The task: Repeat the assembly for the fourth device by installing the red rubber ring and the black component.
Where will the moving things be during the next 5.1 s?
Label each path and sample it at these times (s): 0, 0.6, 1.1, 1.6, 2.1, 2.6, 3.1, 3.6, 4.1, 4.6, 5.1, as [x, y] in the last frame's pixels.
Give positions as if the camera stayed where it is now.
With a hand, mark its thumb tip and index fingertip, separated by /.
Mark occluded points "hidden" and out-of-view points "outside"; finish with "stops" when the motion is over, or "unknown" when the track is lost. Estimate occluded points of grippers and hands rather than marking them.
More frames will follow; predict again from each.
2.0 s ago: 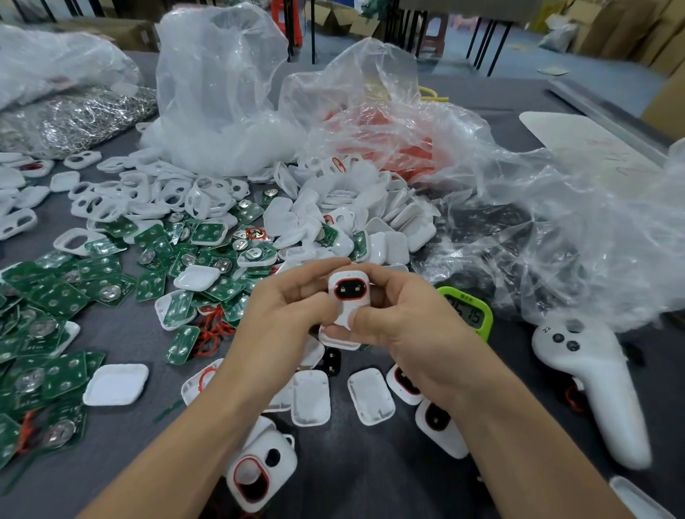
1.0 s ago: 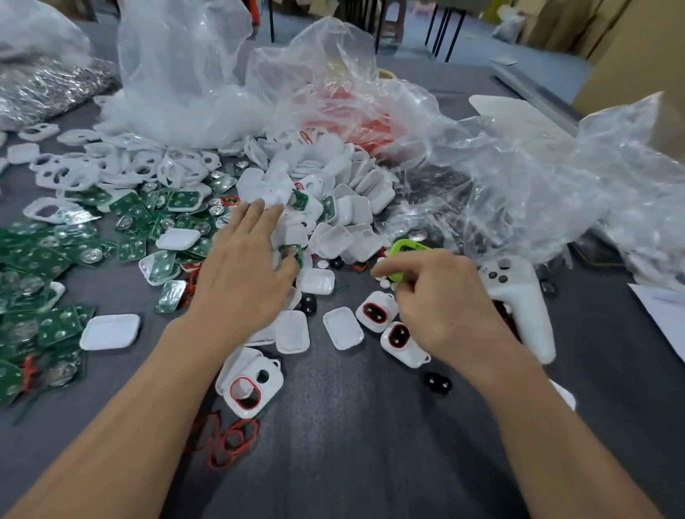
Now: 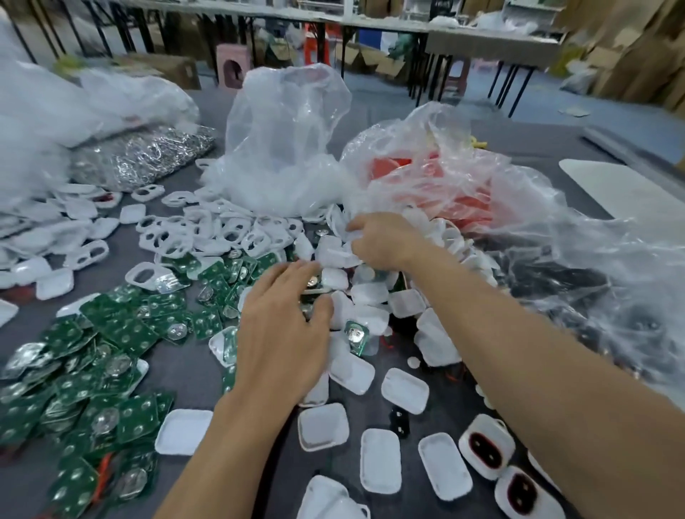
white front casing with two holes: hidden hidden hidden [295, 293] [254, 285] [267, 288] [288, 296] [359, 328] [387, 320] [382, 312] [379, 331]
red rubber ring: hidden hidden hidden hidden hidden [340, 310] [341, 309] [401, 305] [397, 326] [409, 314] [395, 330]
left hand: [324, 292]/[316, 258] [273, 282]/[273, 254] [279, 287]/[266, 255] [300, 290]/[303, 279] [261, 285]/[259, 270] [275, 293]/[276, 272] [293, 295]/[300, 276] [357, 330]/[381, 309] [380, 320]/[388, 286] [383, 310]/[397, 293] [376, 317]/[388, 313]
right hand: [360, 243]/[345, 227] [300, 216]/[273, 212] [318, 218]/[307, 222] [333, 294]/[316, 302] [336, 286]/[343, 287] [362, 322]/[346, 319] [362, 320]/[359, 316] [402, 317]/[408, 316] [382, 343]/[388, 320] [397, 336]/[403, 307] [403, 331]/[390, 305]

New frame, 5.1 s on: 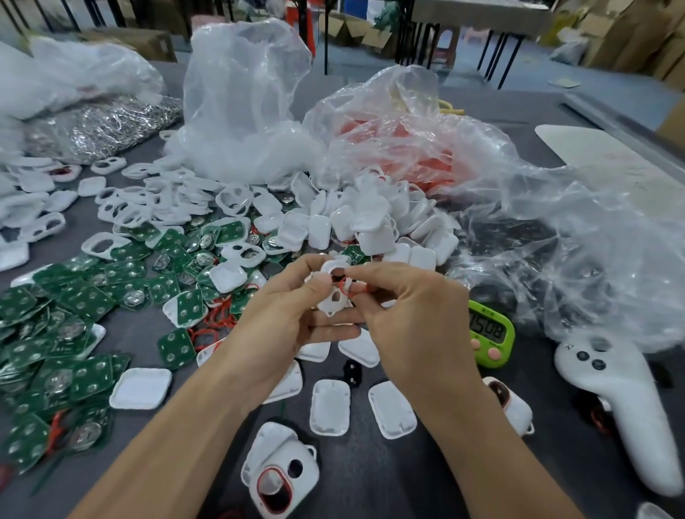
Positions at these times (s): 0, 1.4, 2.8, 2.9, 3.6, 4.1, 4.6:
white front casing with two holes: [334, 289] [344, 291] [302, 270] [324, 286] [347, 296] [342, 312] [334, 316]
red rubber ring: [347, 286] [355, 283] [368, 284] [368, 276] [361, 287] [351, 298] [343, 303]
left hand: [329, 275]/[344, 272] [336, 279]/[362, 261] [308, 266]/[319, 251] [330, 286]/[337, 260] [349, 281]/[368, 275] [339, 292]/[362, 313] [335, 293]/[360, 311]
right hand: [356, 287]/[340, 261] [358, 289]/[350, 285] [369, 305]/[365, 298] [366, 296]/[366, 291] [364, 281]/[361, 228] [359, 303]/[344, 285] [348, 312]/[344, 290]

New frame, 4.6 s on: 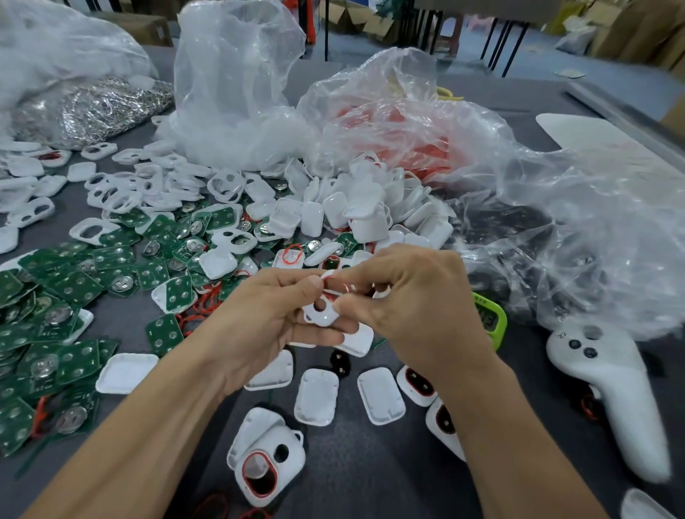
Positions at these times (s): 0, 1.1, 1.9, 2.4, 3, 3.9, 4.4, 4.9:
white front casing with two holes: [323, 302] [322, 288] [332, 285] [323, 286] [334, 290] [336, 275] [333, 280] [334, 281]
red rubber ring: [332, 289] [328, 277] [338, 272] [331, 285] [339, 278] [341, 270] stops
left hand: [325, 279]/[350, 298] [316, 274]/[345, 274] [343, 286]/[363, 276] [337, 297]/[356, 291] [338, 273]/[365, 281] [346, 286]/[360, 287] [336, 300]/[354, 252] [343, 304]/[351, 230]
right hand: [337, 298]/[333, 275] [338, 287]/[331, 267] [353, 282]/[343, 266] [339, 281]/[332, 269] [344, 273]/[338, 264] [346, 287]/[347, 253] [344, 272]/[341, 253] [348, 271]/[345, 251]

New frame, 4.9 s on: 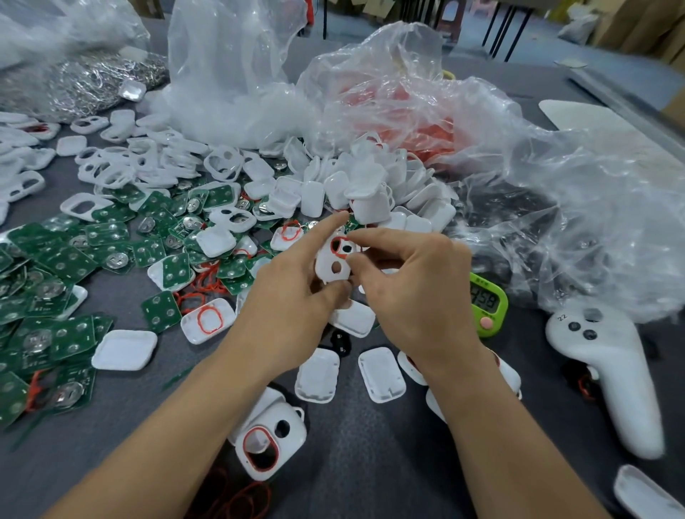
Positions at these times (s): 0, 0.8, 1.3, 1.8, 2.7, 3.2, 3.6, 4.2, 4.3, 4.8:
white front casing with two holes: [336, 259] [343, 276] [346, 267] [335, 251] [298, 249] [320, 260] [331, 270] [330, 271] [332, 273] [348, 287]
red rubber ring: [344, 247] [350, 264] hidden hidden [298, 235] [320, 248] [331, 258] hidden hidden hidden
black oval component: [340, 342] [340, 342] [340, 342] [340, 342] [341, 343] [341, 317] [340, 295] [339, 262] [339, 264] [348, 274]
left hand: [344, 283]/[354, 208] [345, 313]/[376, 247] [339, 295]/[370, 216] [326, 286]/[343, 226] [313, 249]/[313, 245] [329, 261]/[336, 245] [332, 269]/[351, 255] [333, 275]/[329, 267] [335, 281]/[335, 276] [343, 285]/[362, 285]
right hand: [351, 249]/[348, 228] [344, 284]/[370, 262] [340, 254]/[351, 242] [340, 245]/[330, 255] [345, 344]/[343, 335] [357, 246]/[358, 242] [352, 266]/[356, 264] [346, 255]/[342, 243] [343, 257]/[337, 245] [347, 275]/[353, 268]

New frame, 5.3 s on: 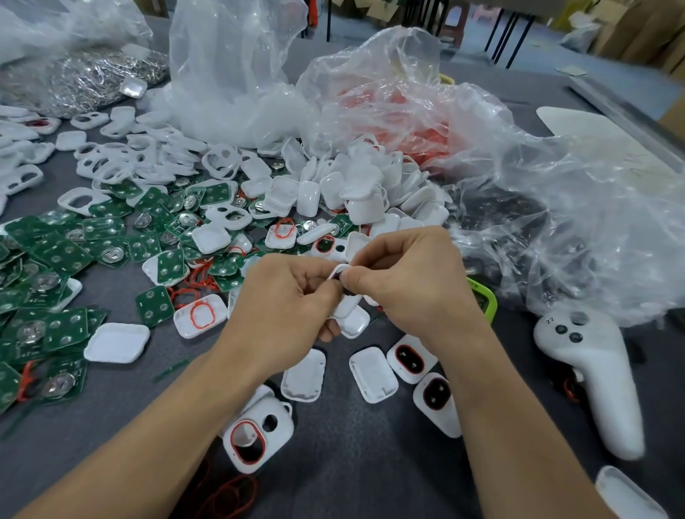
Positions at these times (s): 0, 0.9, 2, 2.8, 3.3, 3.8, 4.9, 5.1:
white front casing with two holes: [344, 289] [333, 274] [306, 258] [336, 270] [334, 253] [337, 264] [346, 264] [342, 260]
black oval component: hidden hidden [311, 247] [336, 259] [331, 244] [335, 255] [345, 256] [341, 253]
small white round button: hidden hidden hidden [362, 266] [363, 261] [342, 272] stops
left hand: [328, 280]/[364, 283] [323, 251]/[358, 261] [305, 241]/[319, 246] [323, 262]/[349, 248] [329, 262]/[345, 227] [334, 246]/[362, 239] [340, 271]/[360, 242] [334, 266]/[358, 239]
right hand: [342, 275]/[352, 276] [341, 259]/[344, 261] [405, 276]/[402, 286] [364, 263]/[362, 260] [379, 253]/[374, 251] [348, 273]/[340, 265] [342, 272]/[344, 271] [343, 264]/[345, 274]

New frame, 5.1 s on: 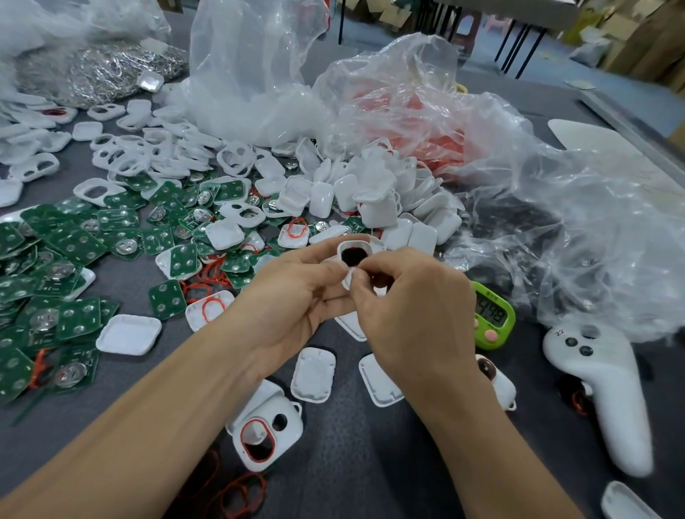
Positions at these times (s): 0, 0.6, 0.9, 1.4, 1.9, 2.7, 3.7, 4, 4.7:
white front casing with two holes: [354, 262] [357, 266] [364, 273] [360, 268] [359, 267] [361, 267] [368, 275] [359, 280] [286, 236]
black oval component: [354, 256] [356, 258] [364, 263] [360, 258] [360, 257] [360, 256] [368, 263] [360, 271] [284, 225]
small white round button: [356, 275] [357, 276] [361, 289] hidden hidden [366, 276] hidden hidden hidden
left hand: [345, 268]/[371, 243] [353, 268]/[374, 251] [357, 273]/[378, 252] [357, 269]/[373, 248] [357, 272]/[376, 248] [356, 271]/[375, 248] [361, 279]/[387, 252] [356, 314]/[391, 261] [293, 252]/[302, 215]
right hand: [357, 266]/[358, 277] [363, 278]/[357, 273] [365, 274]/[364, 274] [371, 279]/[368, 273] [364, 272]/[363, 273] [369, 272]/[367, 265] [365, 276]/[382, 268] [360, 289]/[344, 261] [360, 218]/[338, 217]

